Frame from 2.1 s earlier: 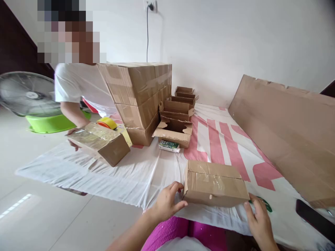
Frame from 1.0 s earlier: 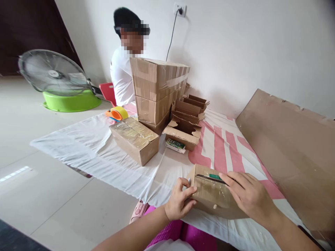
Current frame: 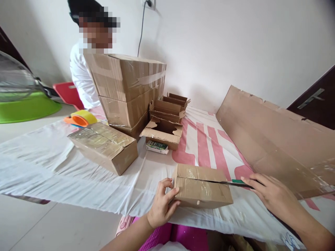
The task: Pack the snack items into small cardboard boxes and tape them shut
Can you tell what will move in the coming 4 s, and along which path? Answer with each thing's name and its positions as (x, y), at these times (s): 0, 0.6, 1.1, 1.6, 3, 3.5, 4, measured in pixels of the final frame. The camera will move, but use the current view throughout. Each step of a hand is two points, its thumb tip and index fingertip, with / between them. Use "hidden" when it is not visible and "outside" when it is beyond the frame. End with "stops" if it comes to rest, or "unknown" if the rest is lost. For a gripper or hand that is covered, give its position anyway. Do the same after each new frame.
small cardboard box with clear tape: (203, 186) (203, 185) (203, 186) (203, 199) (208, 191) stops
green utility knife: (238, 183) (236, 200) hidden hidden hidden hidden hidden
left hand: (176, 198)/(179, 188) (176, 197)/(177, 180) (173, 195)/(177, 187) (180, 202)/(182, 185) (173, 185)/(176, 181) (174, 183)/(177, 180) (161, 176)/(165, 177)
right hand: (254, 185)/(243, 180) (235, 198)/(232, 191) (229, 193)/(230, 188) (218, 227)/(224, 221) unknown

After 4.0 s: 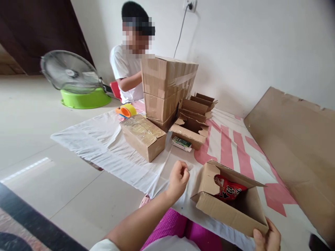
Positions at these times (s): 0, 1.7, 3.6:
small cardboard box with clear tape: (231, 197) (241, 202) (192, 162)
left hand: (186, 171)/(190, 172) (199, 204)/(206, 205) (163, 158)/(164, 154)

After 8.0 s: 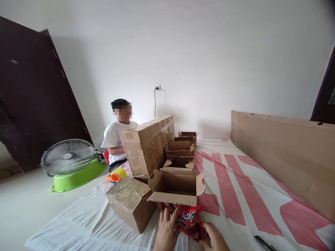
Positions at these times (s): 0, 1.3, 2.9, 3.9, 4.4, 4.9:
small cardboard box with clear tape: (177, 188) (177, 166) stops
small cardboard box with yellowish tape: (130, 202) (130, 202) (232, 249) (223, 245) outside outside
green utility knife: (265, 243) (265, 243) (265, 243) (229, 216) (183, 229) (178, 224)
red snack packet: (187, 220) (178, 187) stops
left hand: (174, 229)/(179, 206) (176, 197)/(174, 181) outside/(187, 237) outside/(197, 246) stops
right hand: (203, 244)/(197, 227) (203, 241)/(199, 232) (268, 249)/(265, 241) (260, 224)/(255, 211) (216, 237)/(209, 224) (206, 223)/(204, 223)

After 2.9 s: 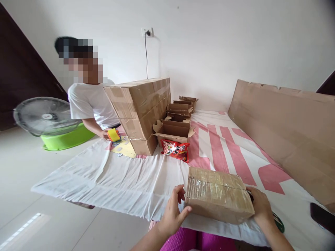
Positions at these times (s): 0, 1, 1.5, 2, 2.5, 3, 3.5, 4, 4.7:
small cardboard box with yellowish tape: (219, 195) (215, 193) (210, 199) (211, 201) (213, 200) (212, 200) (213, 200) (214, 197) (214, 191)
green utility knife: (277, 222) (239, 177) (205, 187) (205, 182) (222, 176) (221, 178) (226, 180) (246, 182) (294, 196)
left hand: (189, 206)/(184, 187) (195, 206)/(194, 194) stops
right hand: (244, 194)/(242, 189) (248, 180)/(244, 171) (211, 188)/(204, 180) (203, 179)/(200, 179) (208, 180)/(204, 186) (202, 180)/(200, 183) (204, 183)/(202, 186) (221, 184)/(217, 189) (249, 186)/(248, 191)

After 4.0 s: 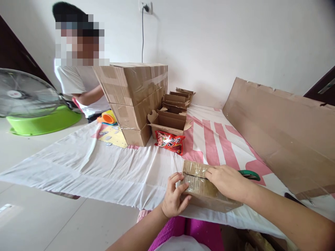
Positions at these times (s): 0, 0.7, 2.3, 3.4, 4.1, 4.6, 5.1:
small cardboard box with yellowish tape: (208, 188) (208, 182) (209, 179) (208, 181) (209, 182) (206, 183) (203, 181)
green utility knife: (242, 174) (280, 187) (250, 205) stops
left hand: (187, 194)/(188, 186) (185, 193)/(187, 186) (187, 191)/(189, 182) (181, 184)/(178, 172) (171, 182)/(171, 184) (193, 213)/(199, 213) (191, 203)/(196, 203)
right hand: (215, 176)/(211, 181) (240, 178)/(238, 183) (236, 180)/(234, 182) (214, 212)/(213, 211) (212, 216)/(209, 213) (225, 224)/(222, 225) unknown

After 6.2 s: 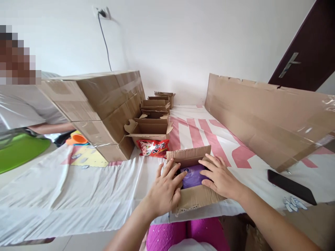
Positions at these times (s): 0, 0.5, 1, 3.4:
left hand: (177, 189)/(186, 176) (170, 178)/(166, 170) (167, 182)/(174, 179) unknown
right hand: (203, 180)/(201, 175) (218, 165)/(220, 166) (215, 174)/(213, 176) unknown

